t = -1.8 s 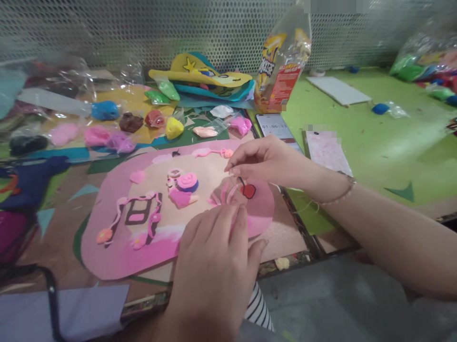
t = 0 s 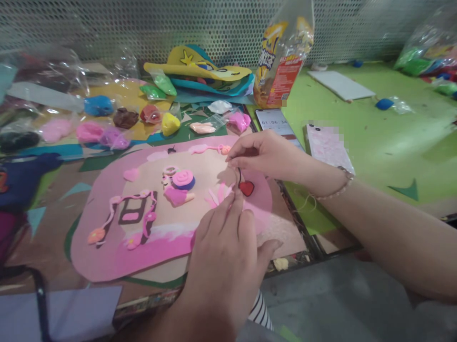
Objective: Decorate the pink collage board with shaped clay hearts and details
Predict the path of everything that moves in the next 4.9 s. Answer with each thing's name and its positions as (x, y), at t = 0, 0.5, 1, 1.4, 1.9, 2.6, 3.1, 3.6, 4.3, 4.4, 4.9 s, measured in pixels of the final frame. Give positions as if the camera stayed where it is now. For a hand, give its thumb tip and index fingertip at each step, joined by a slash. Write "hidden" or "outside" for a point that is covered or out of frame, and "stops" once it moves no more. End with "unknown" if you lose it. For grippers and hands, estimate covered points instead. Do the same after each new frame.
left hand: (265, 234)/(251, 221) (266, 231)/(250, 217) (233, 231)/(229, 207) (243, 207)/(241, 182) (252, 204)/(240, 187) (251, 205)/(241, 191) stops
right hand: (228, 164)/(228, 165) (239, 168)/(235, 173) (241, 169)/(235, 173) (245, 174)/(237, 175) (250, 171)/(237, 178) (249, 177)/(239, 182) (250, 178)/(239, 185) (249, 177)/(239, 184) (250, 177)/(238, 183) (251, 178)/(240, 184) (253, 178)/(245, 188)

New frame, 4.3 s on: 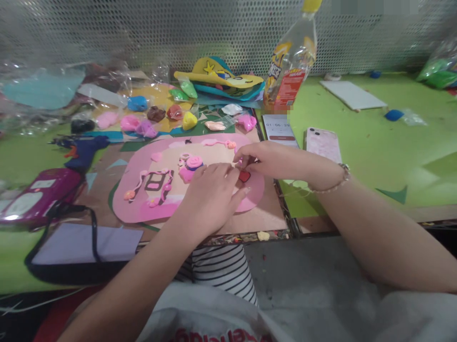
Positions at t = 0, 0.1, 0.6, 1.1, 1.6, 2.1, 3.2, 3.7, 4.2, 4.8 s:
right hand: (247, 167)/(237, 171) (247, 167)/(238, 171) (249, 167)/(241, 174) (249, 163)/(240, 167) (251, 163)/(242, 169) (251, 164)/(243, 172) (248, 167)/(239, 174) (247, 166)/(241, 174) (248, 164)/(243, 171) (249, 163)/(246, 168)

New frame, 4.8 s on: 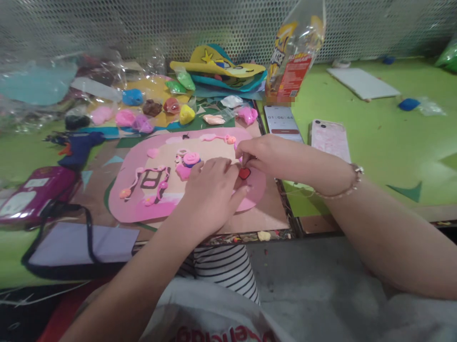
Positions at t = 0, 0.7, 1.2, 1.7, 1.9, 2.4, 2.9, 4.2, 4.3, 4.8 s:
left hand: (244, 187)/(237, 178) (247, 187)/(245, 165) (246, 185)/(245, 164) (248, 186)/(246, 170) (247, 185)/(245, 165) (149, 159)/(157, 138) (138, 133)/(146, 134) (143, 176)/(187, 175) (144, 183)/(188, 185) (178, 268)/(189, 269)
right hand: (249, 159)/(247, 165) (259, 153)/(257, 162) (256, 153)/(257, 160) (257, 146)/(256, 155) (254, 146)/(257, 154) (245, 142)/(238, 143) (194, 130)/(198, 137) (147, 284)/(100, 252) (149, 284)/(108, 261) (176, 280)/(169, 279)

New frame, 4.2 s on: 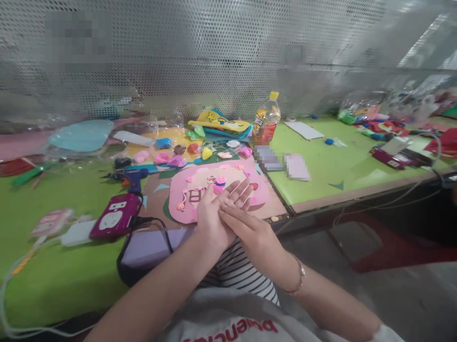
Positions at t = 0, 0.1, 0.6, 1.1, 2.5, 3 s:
pink oval collage board: (217, 190) (217, 190) (217, 190) (217, 190) (204, 194) (206, 196)
pink plastic sculpting tool: hidden hidden hidden (273, 178) (255, 176) (247, 171)
left hand: (215, 186)/(238, 183) (216, 190)/(240, 187) (250, 219)/(254, 219) (248, 205)/(250, 205) (247, 223)/(238, 208) (247, 221)/(239, 200)
right hand: (239, 227)/(218, 215) (239, 228)/(220, 220) (248, 227)/(244, 229) (271, 180)/(265, 181) (260, 173)/(260, 181) (244, 173)/(248, 182)

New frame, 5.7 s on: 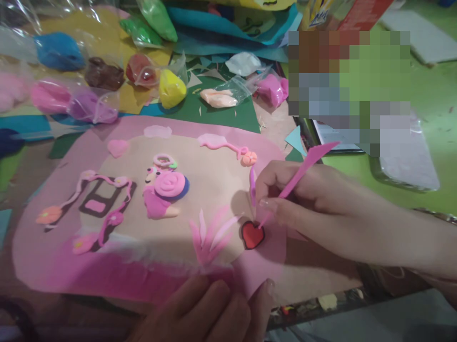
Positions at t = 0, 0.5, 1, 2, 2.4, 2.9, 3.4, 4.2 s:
pink plastic sculpting tool: (296, 178) (296, 178) (303, 177) (308, 186) (309, 186) (310, 189) (308, 187) (305, 191)
right hand: (262, 204)/(267, 218) (259, 201)/(264, 217) (261, 205)/(261, 222) (260, 210)/(252, 215) (261, 211)/(254, 215) (262, 211)/(257, 218) (263, 213)/(260, 218) (254, 218)/(263, 222)

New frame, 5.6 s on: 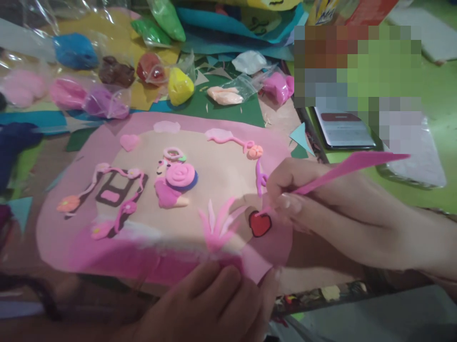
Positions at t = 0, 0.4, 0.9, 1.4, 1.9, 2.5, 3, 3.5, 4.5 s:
pink plastic sculpting tool: (330, 176) (309, 190) (313, 186) (315, 186) (312, 194) (326, 225) (326, 219) (317, 206) hidden
left hand: (252, 302)/(271, 276) (257, 302)/(276, 275) (255, 307)/(274, 274) (256, 306)/(274, 277) (259, 306)/(273, 271) (255, 298)/(273, 270) (258, 302)/(278, 272) (256, 305)/(275, 273) (248, 316)/(268, 274)
right hand: (273, 200)/(283, 220) (268, 208)/(275, 226) (266, 203)/(273, 222) (267, 200)/(273, 222) (267, 212)/(278, 233) (268, 231)/(288, 261) (267, 229)/(278, 248) (267, 221)/(272, 238) (280, 223)/(261, 236)

